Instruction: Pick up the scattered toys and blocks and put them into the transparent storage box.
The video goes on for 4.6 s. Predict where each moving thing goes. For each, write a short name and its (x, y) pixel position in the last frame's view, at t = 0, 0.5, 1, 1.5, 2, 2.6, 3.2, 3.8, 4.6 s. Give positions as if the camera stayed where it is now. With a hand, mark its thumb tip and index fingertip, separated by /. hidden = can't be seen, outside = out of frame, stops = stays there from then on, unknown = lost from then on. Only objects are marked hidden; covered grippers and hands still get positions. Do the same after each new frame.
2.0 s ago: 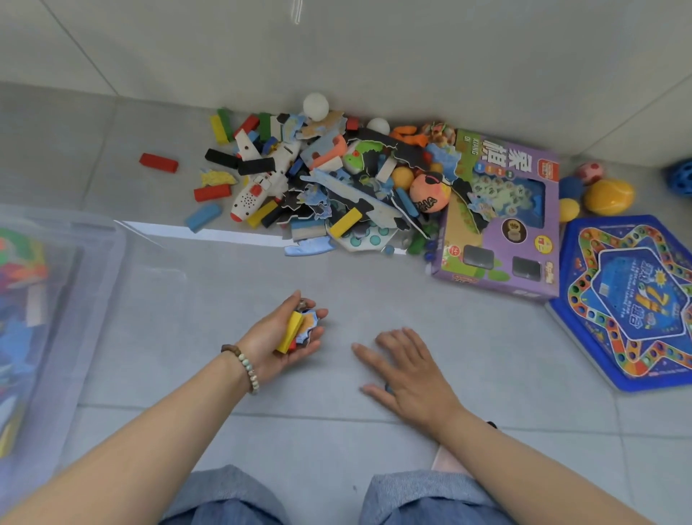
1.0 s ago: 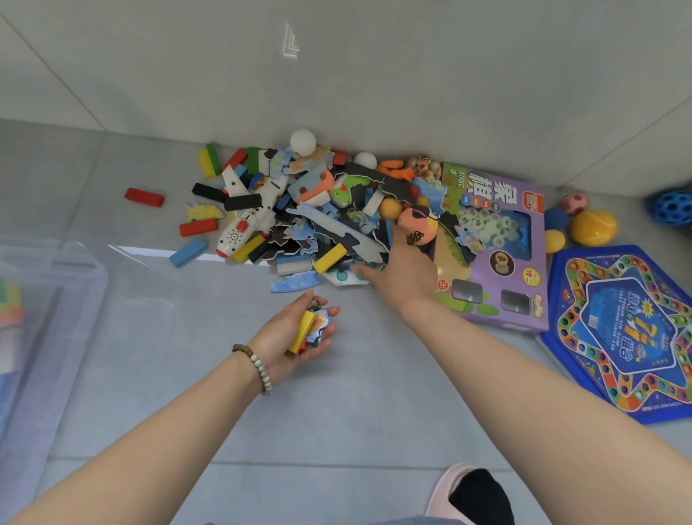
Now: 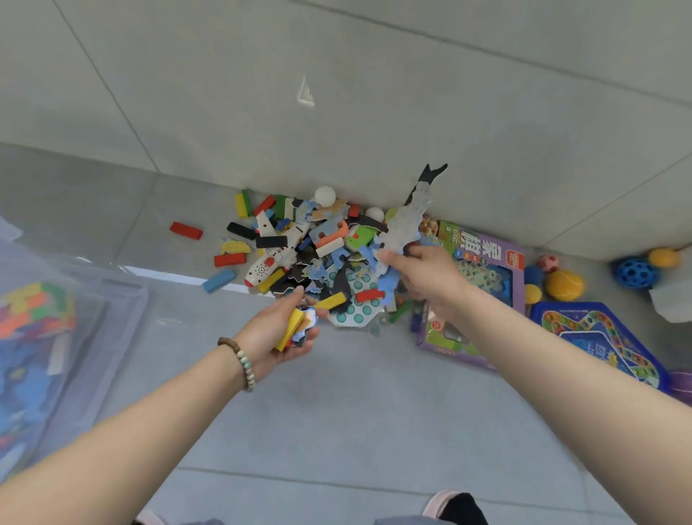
handful of yellow block and small toy pieces: (296, 327) outside hidden hidden hidden hidden hidden hidden hidden
bunch of long shark puzzle pieces: (403, 225) outside hidden hidden hidden hidden hidden hidden hidden
yellow wooden block: (331, 302) (331, 302) (331, 302) (331, 302) (331, 302) (331, 302) (330, 302) (279, 324) (252, 321)
small orange marble: hidden hidden hidden hidden (257, 319) (251, 334) hidden hidden hidden
left hand: (302, 286)/(316, 301) outside outside (264, 303)/(249, 274) (336, 368)/(334, 356) (240, 314)/(245, 342) (261, 320)/(257, 337) (275, 296)/(288, 310) (248, 288)/(254, 307)
right hand: (379, 251)/(385, 266) outside outside (357, 314)/(362, 287) (391, 387)/(383, 373) (349, 338)/(349, 329) (324, 308)/(327, 294) (318, 293)/(337, 271) (278, 282)/(317, 250)

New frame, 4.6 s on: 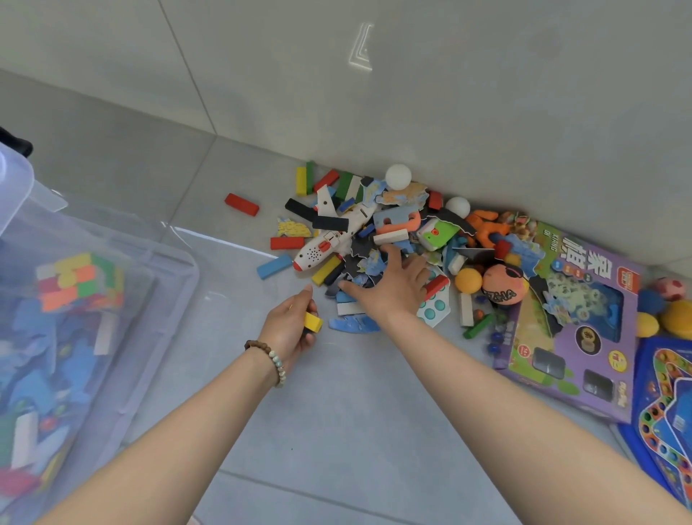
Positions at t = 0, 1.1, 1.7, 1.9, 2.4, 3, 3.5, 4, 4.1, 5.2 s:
yellow wooden block: (311, 322) (315, 318) (287, 281) (27, 251) hidden hidden hidden hidden hidden hidden
bunch of blue and black puzzle pieces: (370, 266) (345, 266) (396, 221) (249, 138) outside hidden hidden hidden hidden hidden
bunch of toys with white airplane and ball: (333, 237) (333, 237) (333, 237) (333, 237) (333, 237) (333, 237) (344, 225) (346, 226) (347, 228) (308, 97)
left hand: (308, 282)/(315, 306) (310, 283)/(327, 286) (295, 224)/(316, 246) (71, 130)/(110, 193) outside (177, 140)/(187, 123) (339, 244)/(314, 180) (350, 228)/(319, 191) (350, 237)/(315, 192) (304, 122)/(242, 62)
right hand: (341, 277)/(387, 243) (334, 273)/(355, 261) (376, 220)/(379, 217) (178, 141)/(197, 143) outside (371, 230)/(392, 184) (393, 229)/(412, 173) (372, 244)/(381, 186) (375, 253)/(379, 186) (359, 137)/(369, 33)

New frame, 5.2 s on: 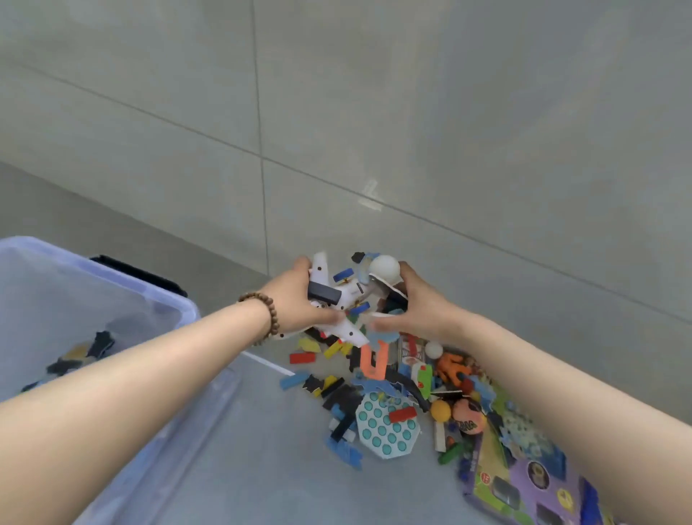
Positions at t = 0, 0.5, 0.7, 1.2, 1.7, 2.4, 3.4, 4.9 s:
bunch of toys with white airplane and ball: (346, 297) outside outside (24, 463) stops
stack of black and blue puzzle pieces: hidden hidden hidden (367, 384) (367, 384) (364, 389) (355, 370) (68, 379)
left hand: (344, 311)/(318, 279) outside outside (75, 391)/(49, 282) (331, 390)/(315, 346) (360, 409)/(345, 378) (354, 369)/(345, 368) (325, 389)/(315, 354)
right hand: (369, 320)/(378, 270) outside outside (210, 373)/(227, 281) (390, 411)/(397, 366) (371, 401)/(382, 364) (370, 367)/(376, 360) (355, 431)/(361, 399)

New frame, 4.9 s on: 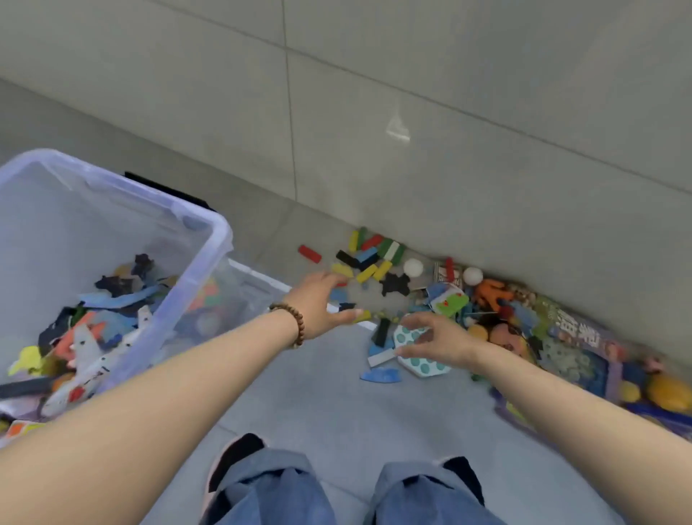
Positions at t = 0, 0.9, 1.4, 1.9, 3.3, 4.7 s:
handful of blue and white blocks with puzzle piece: (379, 363) (384, 349) (385, 353) (350, 327) (304, 322) (298, 317)
black and green blocks: (381, 331) (381, 331) (381, 331) (390, 326) (295, 318) (291, 307)
yellow block with small black puzzle piece: hidden (364, 314) (364, 314) (364, 314) (355, 312) (303, 316)
left hand: (364, 308)/(351, 276) (387, 359)/(377, 336) (389, 360)/(383, 337) (359, 317)/(357, 316) (313, 301)/(313, 301) (309, 296)/(310, 293)
right hand: (394, 349)/(398, 321) (413, 359)/(417, 349) (410, 354)/(412, 344) (392, 325)/(401, 319) (345, 318)/(342, 304) (325, 295)/(327, 276)

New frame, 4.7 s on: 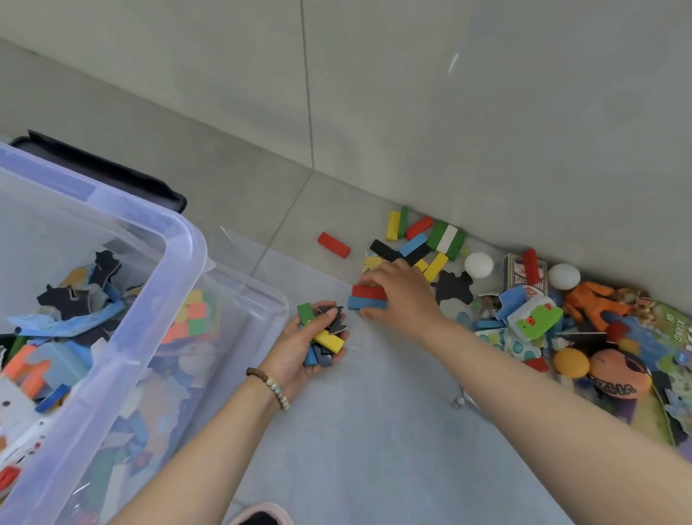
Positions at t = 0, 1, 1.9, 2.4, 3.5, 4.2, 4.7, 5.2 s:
yellow block with small black puzzle piece: (329, 340) outside hidden hidden hidden hidden hidden hidden
pair of red and blue blocks: (368, 298) outside hidden hidden hidden hidden hidden hidden
handful of glass marbles: hidden hidden (430, 357) (421, 366) (424, 348) (396, 336) (377, 318) (373, 320)
left hand: (335, 312)/(338, 307) outside (459, 455)/(456, 411) (436, 351)/(433, 372) (434, 324)/(459, 333) (400, 315)/(417, 319) (377, 292)/(391, 301) (374, 292)/(397, 295)
right hand: (357, 305)/(358, 276) outside (487, 468)/(496, 440) (513, 388)/(517, 367) (486, 330)/(490, 323) (452, 326)/(447, 316) (409, 294)/(413, 282) (402, 292)/(408, 281)

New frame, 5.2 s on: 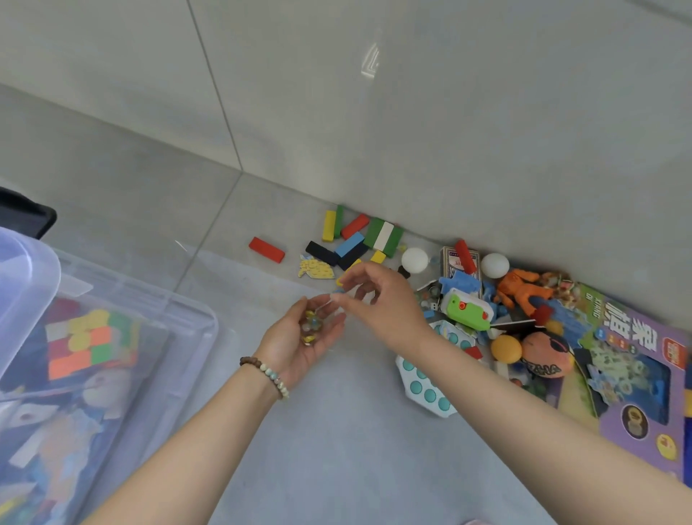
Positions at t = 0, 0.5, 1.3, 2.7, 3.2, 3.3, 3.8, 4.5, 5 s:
handful of glass marbles: (310, 326) (346, 335) (366, 336) (340, 354) (329, 345) (327, 343) (316, 335) (309, 338) (299, 308)
light blue wooden block: hidden (414, 320) (414, 320) (404, 327) (404, 312) (407, 316) (408, 313) (411, 309) (410, 275)
left hand: (309, 296)/(331, 298) (348, 300)/(361, 317) (371, 301)/(385, 317) (361, 330)/(364, 353) (361, 324)/(365, 346) (359, 325)/(363, 347) (338, 312)/(346, 332) (331, 313)/(339, 334) (333, 283)/(332, 318)
right hand: (333, 295)/(339, 283) (413, 300)/(411, 283) (414, 296)/(411, 287) (395, 331)/(400, 319) (391, 322)/(401, 299) (394, 325)/(401, 305) (369, 323)/(371, 301) (416, 268)/(413, 296) (401, 261)/(405, 277)

